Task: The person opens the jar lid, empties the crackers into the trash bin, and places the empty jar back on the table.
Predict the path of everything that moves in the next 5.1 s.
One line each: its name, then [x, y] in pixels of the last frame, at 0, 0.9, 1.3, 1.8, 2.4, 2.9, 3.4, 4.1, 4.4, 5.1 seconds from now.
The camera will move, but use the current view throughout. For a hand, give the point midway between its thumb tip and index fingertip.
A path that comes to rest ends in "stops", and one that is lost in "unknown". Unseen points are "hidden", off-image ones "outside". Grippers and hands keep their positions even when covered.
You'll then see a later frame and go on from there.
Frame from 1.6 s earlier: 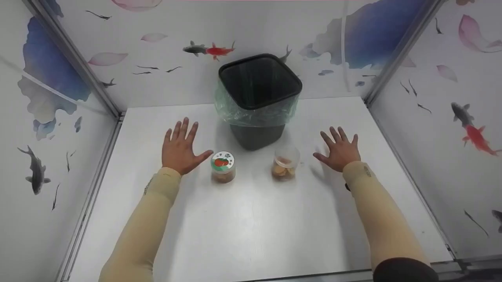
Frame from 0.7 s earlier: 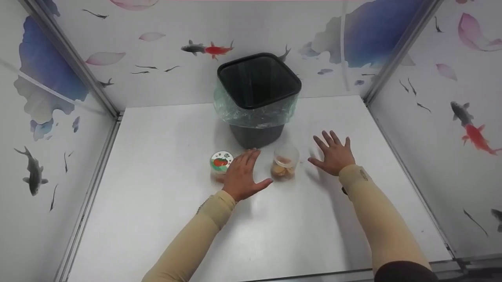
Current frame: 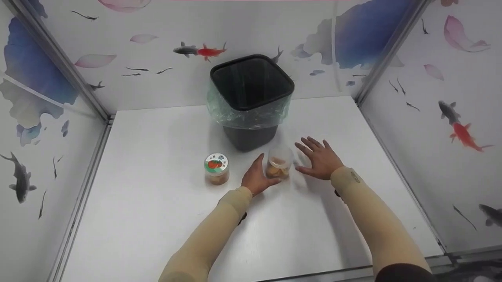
right hand: [299, 156] [286, 157] stops

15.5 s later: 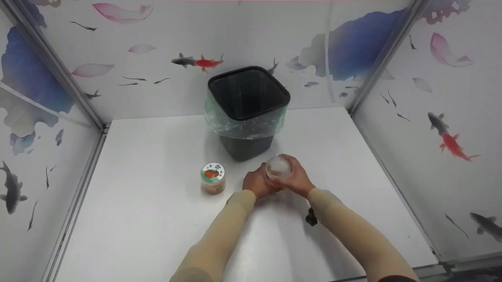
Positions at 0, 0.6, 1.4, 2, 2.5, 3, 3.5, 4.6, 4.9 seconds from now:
clear plastic jar lid: [278, 167] [279, 167] [278, 167] [279, 167] [278, 167] [279, 164] [298, 155] [303, 172] [303, 172]
right hand: [280, 168] [280, 169] [280, 167] [281, 168] [279, 167] [279, 163] [298, 155] [305, 171] [306, 173]

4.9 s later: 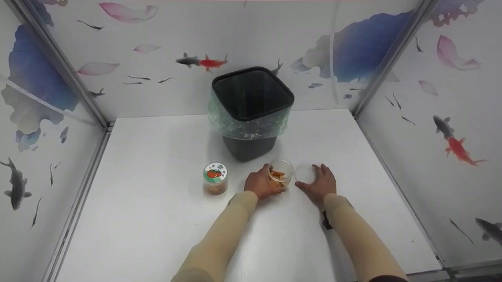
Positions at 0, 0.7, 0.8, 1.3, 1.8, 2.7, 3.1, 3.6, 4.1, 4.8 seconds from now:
right hand: [309, 175] [309, 175] [309, 175] [309, 175] [315, 168] [299, 113] [290, 105] [286, 103] stops

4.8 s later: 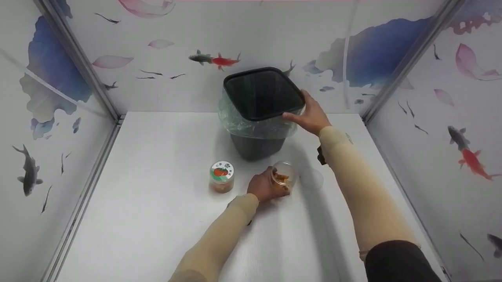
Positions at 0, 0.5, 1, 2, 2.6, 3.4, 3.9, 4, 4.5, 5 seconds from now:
clear plastic cracker jar: [283, 177] [277, 177] [256, 167] [214, 89] [226, 83] [229, 86] [229, 88] [229, 88] stops
left hand: [287, 182] [282, 179] [262, 172] [221, 98] [227, 89] [229, 86] [229, 87] stops

